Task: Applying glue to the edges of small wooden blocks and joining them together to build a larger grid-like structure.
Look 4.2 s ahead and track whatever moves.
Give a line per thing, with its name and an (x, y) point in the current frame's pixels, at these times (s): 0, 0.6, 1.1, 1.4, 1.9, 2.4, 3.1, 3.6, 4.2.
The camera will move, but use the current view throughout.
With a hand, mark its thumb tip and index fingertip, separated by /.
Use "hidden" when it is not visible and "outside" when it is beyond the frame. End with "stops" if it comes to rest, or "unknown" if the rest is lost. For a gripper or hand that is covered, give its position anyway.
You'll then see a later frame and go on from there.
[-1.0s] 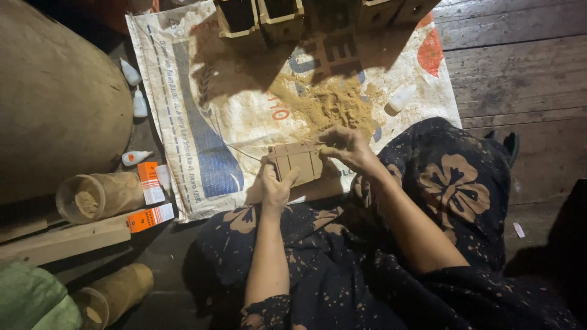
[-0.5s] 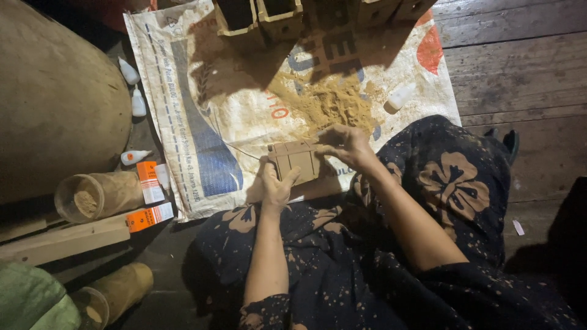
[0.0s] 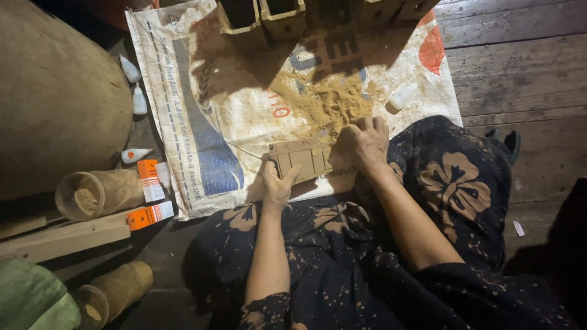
right hand: (352, 134)/(350, 132) (316, 152)/(320, 144) (323, 146)/(319, 141) (314, 147)/(318, 137) (330, 131)/(329, 127) (330, 137)/(331, 138) (311, 150)/(312, 140) (308, 142)/(305, 140) (347, 124)/(350, 123)

